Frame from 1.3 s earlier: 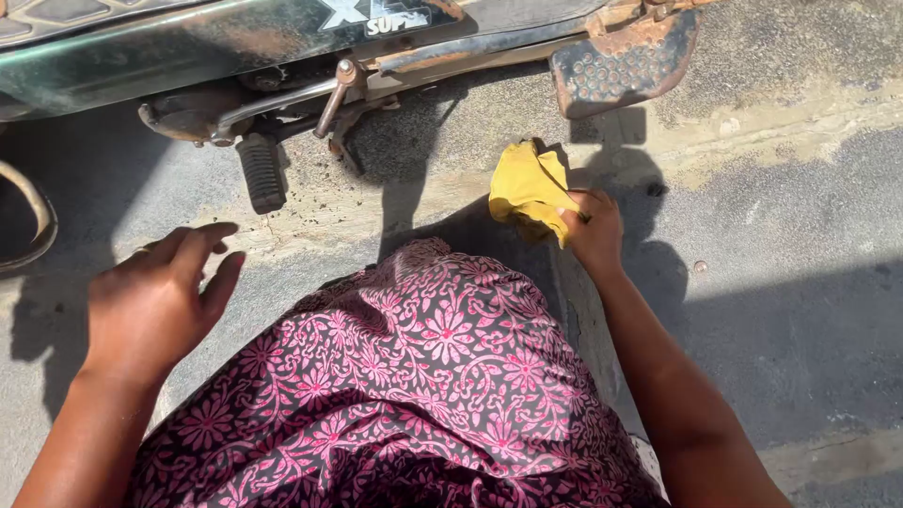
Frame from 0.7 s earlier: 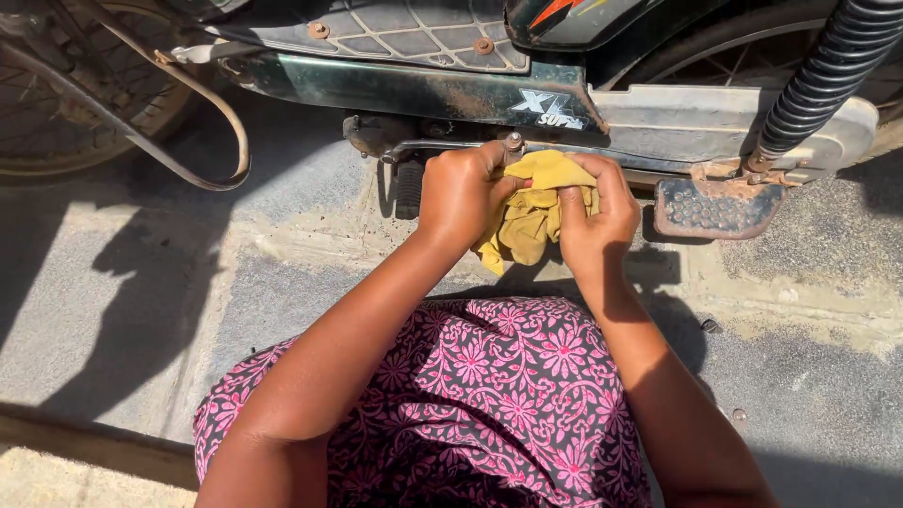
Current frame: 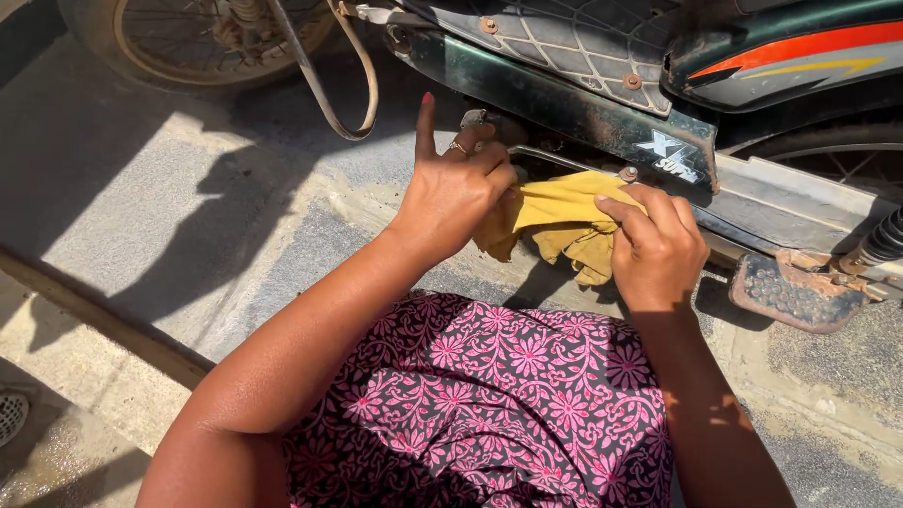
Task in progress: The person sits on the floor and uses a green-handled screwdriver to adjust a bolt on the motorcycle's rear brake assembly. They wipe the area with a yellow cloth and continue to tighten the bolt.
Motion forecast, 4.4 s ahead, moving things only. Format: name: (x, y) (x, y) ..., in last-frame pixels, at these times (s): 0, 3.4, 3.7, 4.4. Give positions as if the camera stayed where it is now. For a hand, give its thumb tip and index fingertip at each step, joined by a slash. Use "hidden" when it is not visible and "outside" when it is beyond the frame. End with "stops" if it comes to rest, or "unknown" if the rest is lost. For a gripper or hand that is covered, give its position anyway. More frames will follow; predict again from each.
yellow cloth: (557, 219) hidden (404, 252) (356, 248)

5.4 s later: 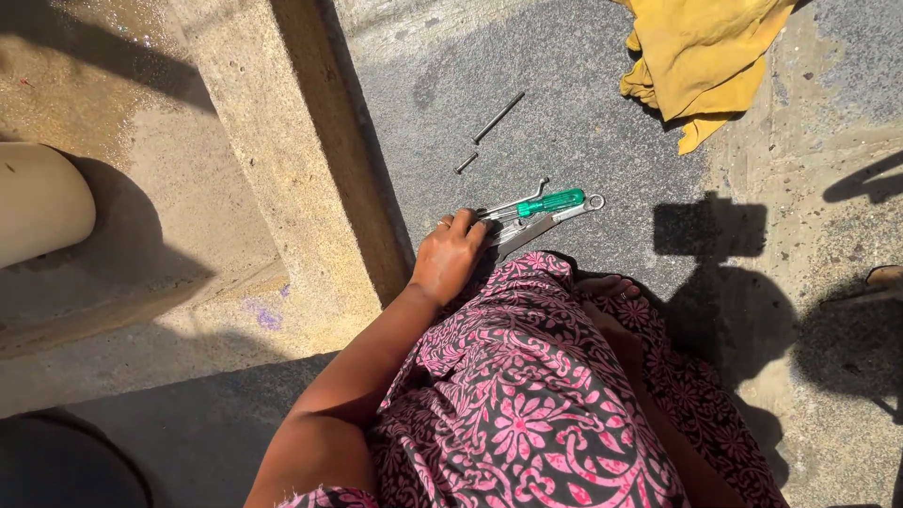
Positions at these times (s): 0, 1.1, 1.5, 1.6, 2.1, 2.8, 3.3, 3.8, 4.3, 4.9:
green-handled screwdriver: (525, 209) (831, 447) outside outside outside outside outside outside outside outside
left hand: (483, 246)/(483, 227) (662, 290)/(683, 280) outside outside outside/(899, 386) outside/(900, 385) outside/(891, 329) outside outside/(842, 365) outside/(867, 323)
right hand: (568, 291)/(567, 276) (715, 386)/(748, 336) outside/(812, 477) outside/(831, 463) (877, 440)/(837, 413) (886, 433)/(843, 406) (861, 433)/(851, 389) (793, 395)/(758, 385) (823, 413)/(804, 381) (794, 394)/(765, 379)

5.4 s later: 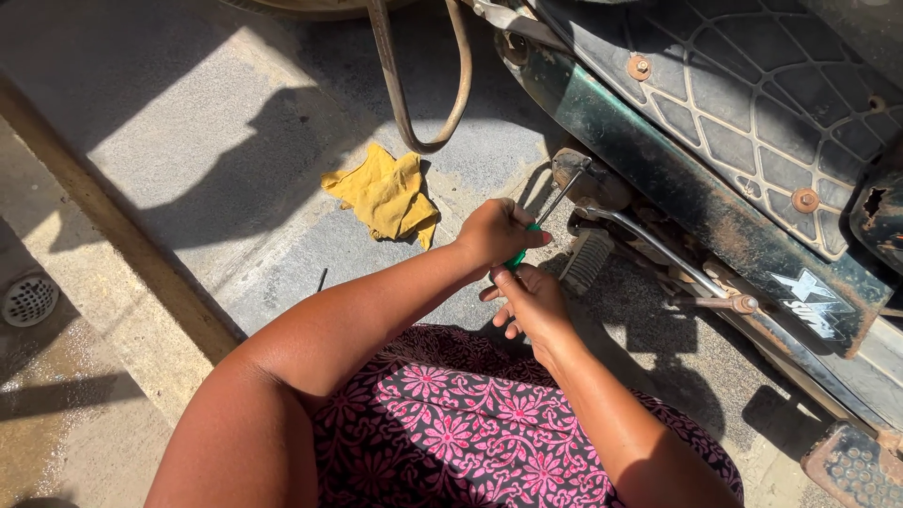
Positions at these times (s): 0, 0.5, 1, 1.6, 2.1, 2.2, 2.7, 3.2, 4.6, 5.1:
left hand: (549, 240)/(527, 238) (533, 224)/(527, 240) (549, 238)/(528, 238) (541, 244)/(521, 213) (532, 233)/(527, 243) (538, 240)/(525, 238) (534, 227)/(530, 241) (536, 221)/(524, 237) (549, 237)/(520, 255) (535, 225)/(534, 247)

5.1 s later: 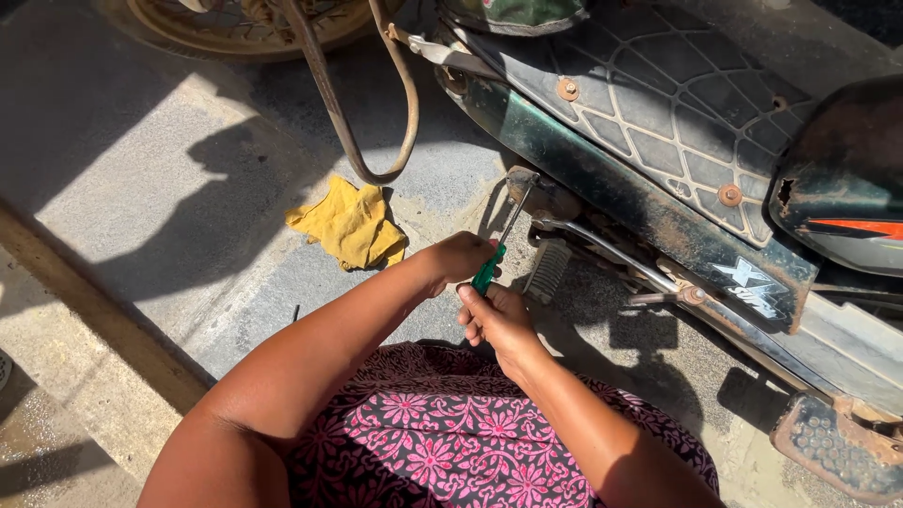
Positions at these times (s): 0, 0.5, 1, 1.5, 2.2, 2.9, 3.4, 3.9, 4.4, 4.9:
left hand: (501, 243)/(502, 264) (518, 263)/(492, 271) (497, 243)/(501, 267) (511, 257)/(494, 263) (510, 258)/(490, 252) (513, 264)/(491, 249) (506, 243)/(500, 261) (515, 263)/(486, 249) (512, 253)/(500, 266) (500, 243)/(503, 257)
right hand: (464, 289)/(464, 309) (470, 289)/(473, 328) (466, 285)/(462, 320) (465, 289)/(461, 316) (461, 293)/(459, 314) (461, 294)/(464, 317) (464, 291)/(465, 314) (461, 295)/(467, 313) (463, 291)/(470, 313) (465, 293)/(462, 313)

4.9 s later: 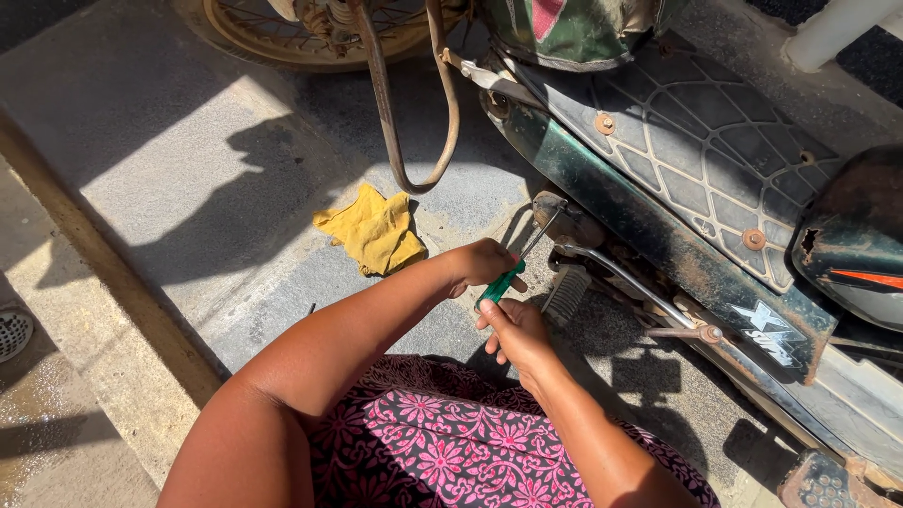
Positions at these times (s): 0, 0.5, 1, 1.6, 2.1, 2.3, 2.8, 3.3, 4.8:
left hand: (520, 257)/(522, 271) (532, 272)/(514, 263) (530, 272)/(518, 272) (527, 264)/(517, 263) (519, 256)/(515, 271) (530, 267)/(513, 269) (523, 257)/(519, 275) (522, 251)/(520, 270) (530, 261)/(527, 268)

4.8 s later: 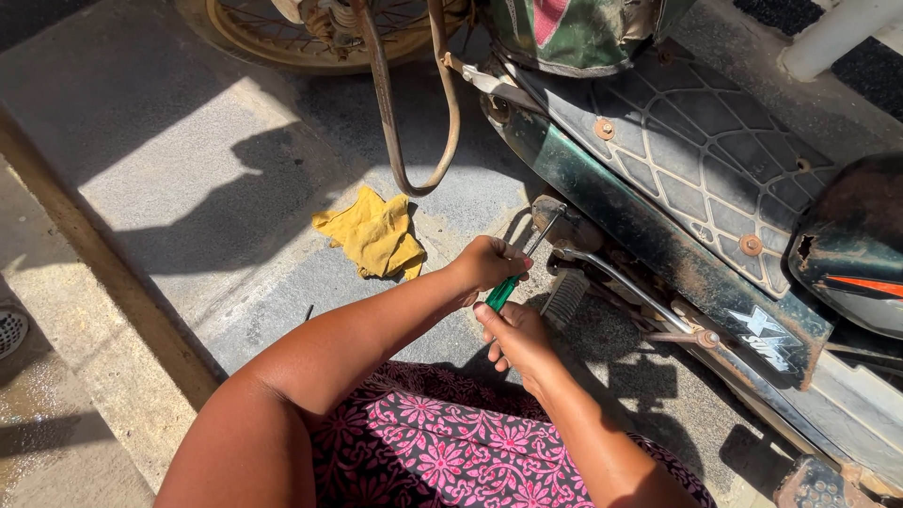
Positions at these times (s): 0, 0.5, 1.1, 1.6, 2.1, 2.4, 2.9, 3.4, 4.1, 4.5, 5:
right hand: (481, 308)/(484, 328) (482, 307)/(487, 329) (482, 305)/(487, 326) (486, 304)/(484, 319) (488, 305)/(489, 323) (486, 303)/(488, 320) (488, 302)/(485, 318) (487, 306)/(483, 319) (491, 302)/(486, 314) (493, 306)/(488, 309) (495, 304)/(490, 306)

